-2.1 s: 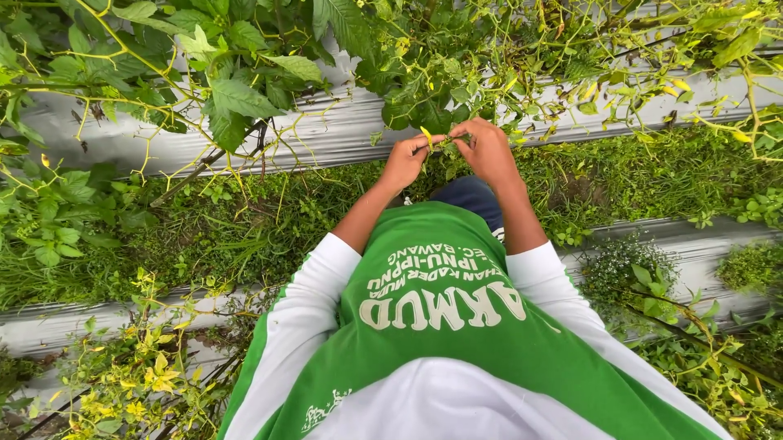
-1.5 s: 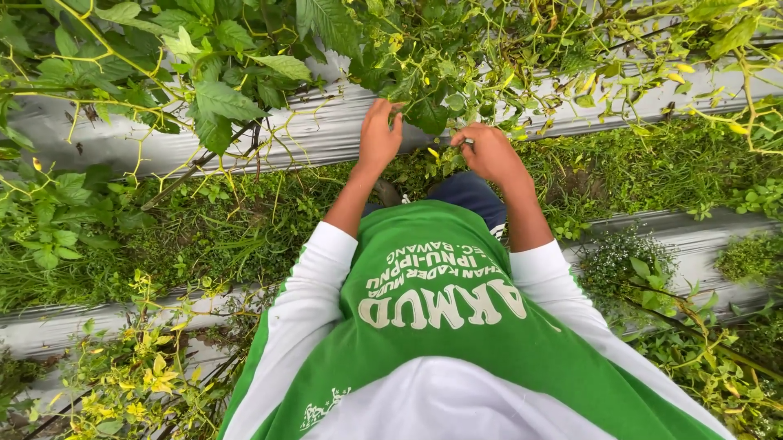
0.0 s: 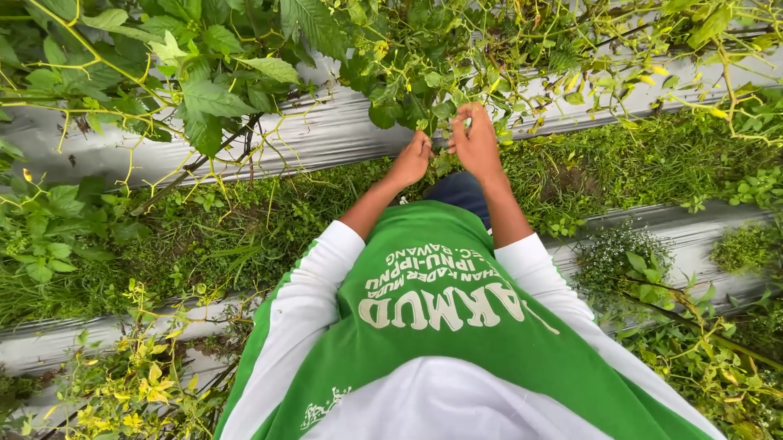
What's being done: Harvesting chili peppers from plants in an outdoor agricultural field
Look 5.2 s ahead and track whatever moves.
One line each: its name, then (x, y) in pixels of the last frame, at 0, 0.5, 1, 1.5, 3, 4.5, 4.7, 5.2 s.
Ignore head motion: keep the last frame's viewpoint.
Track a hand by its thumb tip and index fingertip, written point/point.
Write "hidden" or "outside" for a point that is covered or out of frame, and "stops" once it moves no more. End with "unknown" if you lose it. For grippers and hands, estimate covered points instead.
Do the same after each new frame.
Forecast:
thin chili branch with a yellow pepper: (440, 138) (436, 137) (437, 134) (436, 133) (430, 140) (428, 131) stops
left hand: (426, 140)/(430, 147) (427, 147)/(429, 146) (438, 159)/(432, 136) (435, 156)/(432, 136) (430, 150)/(430, 138) (426, 146)/(428, 144) (425, 145)/(427, 145) (421, 142)/(423, 141)
right hand: (457, 123)/(458, 114) (437, 127)/(443, 130) (443, 107)/(449, 109) (454, 109)/(452, 100) (423, 105)/(432, 99) (408, 73)/(422, 45) (405, 67)/(411, 47) (407, 74)/(409, 65)

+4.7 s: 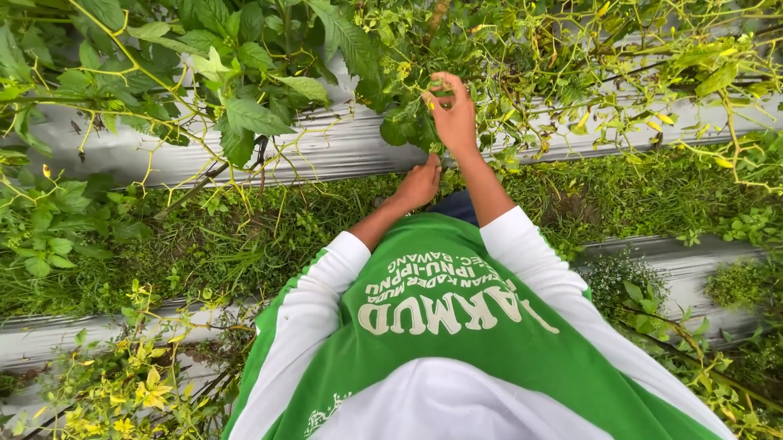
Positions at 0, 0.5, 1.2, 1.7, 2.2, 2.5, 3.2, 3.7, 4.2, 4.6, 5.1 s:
thin chili branch with a yellow pepper: (439, 154) (437, 151) (442, 151) (446, 156) (445, 160) (444, 159) (447, 159) (452, 162) stops
leafy chili branch with an orange pepper: (401, 86) (401, 86) (397, 102) (399, 108) (394, 125) (391, 90) (393, 95) (397, 106) (393, 114) (397, 105) (380, 107)
left hand: (438, 166)/(440, 166) (435, 163)/(437, 162) (400, 131)/(405, 135) (414, 128)/(421, 127) (415, 141)/(419, 143) (421, 146)/(422, 148) (392, 118)/(399, 109) (395, 112)/(393, 111) (414, 96)/(428, 99) (407, 95)/(434, 90) (368, 116)/(363, 102)
right hand: (427, 93)/(435, 74) (428, 99)/(431, 91) (451, 150)/(444, 129) (452, 156)/(445, 136) (452, 159)/(442, 139) (450, 153)/(442, 136) (448, 151)/(441, 136) (459, 160)/(447, 139) (458, 163)/(450, 146) (461, 164)/(452, 146) (460, 157)/(450, 140)

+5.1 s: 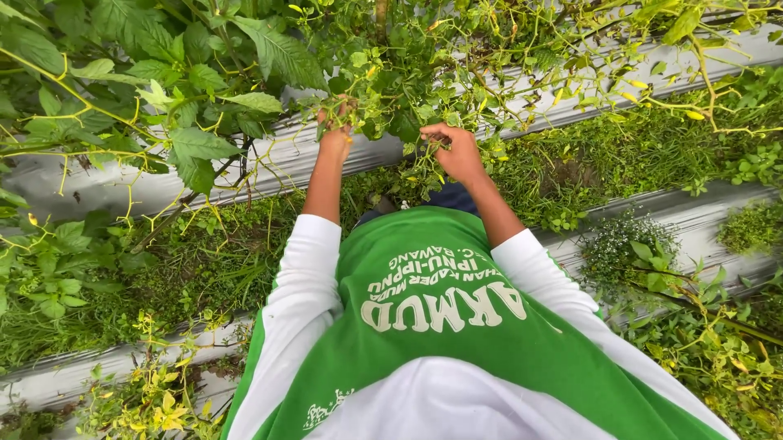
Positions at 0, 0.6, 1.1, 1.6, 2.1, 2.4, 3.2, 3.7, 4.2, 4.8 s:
left hand: (341, 116)/(334, 103) (359, 126)/(350, 119) (370, 122)/(360, 112) (378, 131)/(359, 120) (382, 127)/(387, 119) (398, 145)/(399, 142) (393, 113)/(388, 105) (391, 134)/(392, 132) (407, 152)/(402, 154) (397, 154)/(393, 157)
right hand: (432, 147)/(419, 130) (423, 144)/(413, 127) (422, 145)/(413, 128) (422, 147)/(411, 131) (420, 146)/(411, 134) (418, 146)/(410, 132) (423, 150)/(411, 135) (423, 149)/(414, 135) (421, 150)/(412, 138) (416, 148)/(408, 135)

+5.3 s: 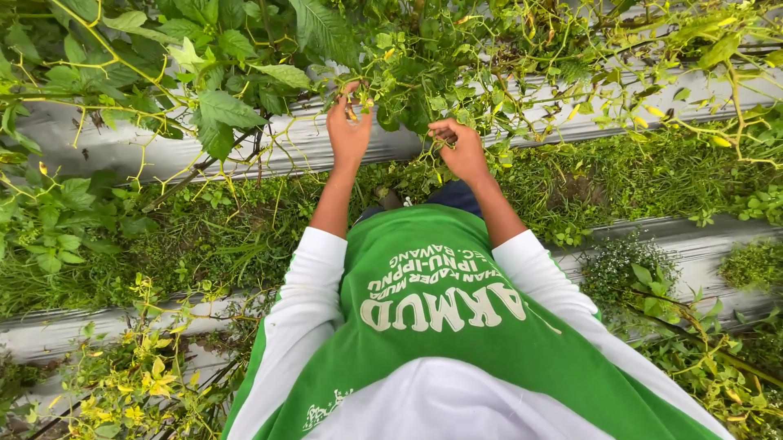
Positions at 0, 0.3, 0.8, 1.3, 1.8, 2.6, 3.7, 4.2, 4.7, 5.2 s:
leafy chili branch with an orange pepper: (366, 88) (374, 82) (372, 77) (370, 81) (370, 88) (365, 90) (361, 88) (360, 89) (361, 97) (364, 110)
left hand: (368, 106)/(356, 82) (377, 96)/(363, 75) (382, 86)/(366, 73) (356, 83)/(361, 77) (367, 98)/(364, 78) (369, 109)/(361, 77) (354, 92)/(345, 84) (352, 91)/(344, 89) (373, 101)/(364, 87) (387, 113)/(377, 101)

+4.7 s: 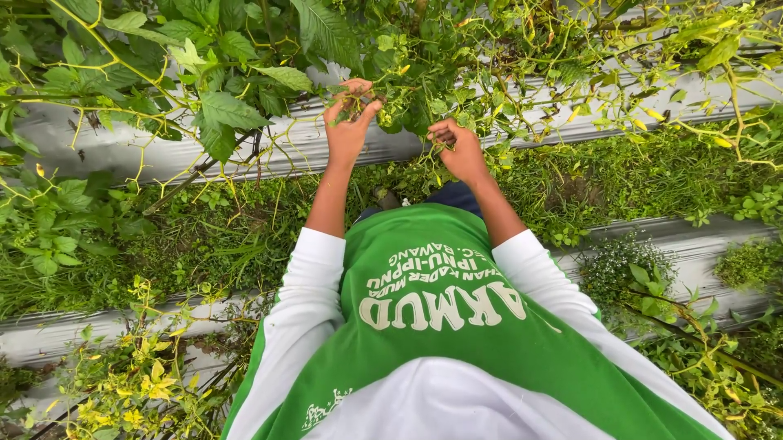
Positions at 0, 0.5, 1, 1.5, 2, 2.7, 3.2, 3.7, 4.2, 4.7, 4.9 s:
leafy chili branch with an orange pepper: (365, 98) (369, 111) (365, 101) (366, 90) (366, 100) (359, 96) (361, 97) (359, 97) (358, 90) (350, 88) (356, 95)
left hand: (377, 102)/(368, 88) (391, 114)/(381, 102) (376, 100)/(376, 101) (356, 106)/(347, 85) (365, 104)/(367, 91) (364, 97)/(366, 92) (363, 91)/(367, 83) (365, 103)/(358, 85) (351, 104)/(349, 86) (334, 94)/(336, 84) (354, 100)/(340, 91)

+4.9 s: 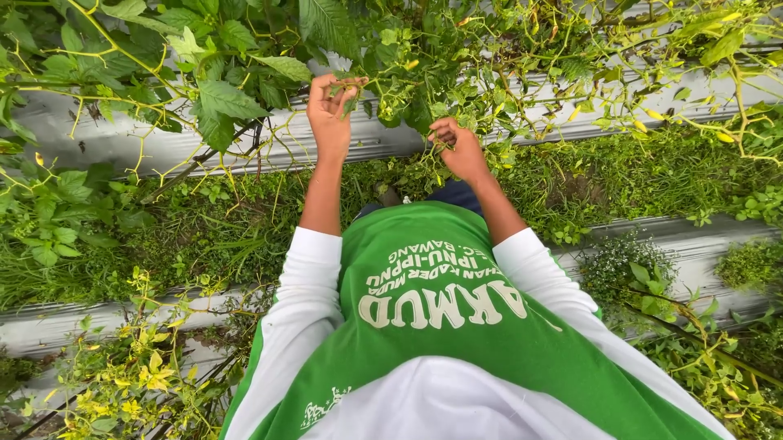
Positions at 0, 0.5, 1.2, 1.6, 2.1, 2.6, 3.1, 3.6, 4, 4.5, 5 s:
thin chili branch with a yellow pepper: (437, 144) (436, 143) (434, 141) (435, 142) (437, 146) (440, 161) (445, 164) (444, 168) (437, 175) (474, 163) hidden
leafy chili branch with an orange pepper: (358, 88) (362, 87) (362, 86) (374, 96) (397, 70) (393, 88) stops
left hand: (356, 92)/(342, 83) (357, 91)/(349, 79) (358, 84)/(363, 82) (374, 95)/(375, 96) (401, 90)/(404, 89) (478, 75)/(464, 77) (493, 77)/(482, 82) (476, 109)/(462, 88) (457, 133)/(464, 126) (485, 131)/(489, 121) (497, 140)/(500, 132)
right hand: (438, 149)/(430, 129) (438, 149)/(430, 129) (439, 148)/(428, 127) (441, 151)/(427, 129) (440, 152)/(431, 132) (448, 167)/(435, 142) (453, 169)/(441, 146) (450, 167)/(440, 158) (439, 170)/(438, 163) (484, 164)/(489, 170) (499, 114)/(490, 115)

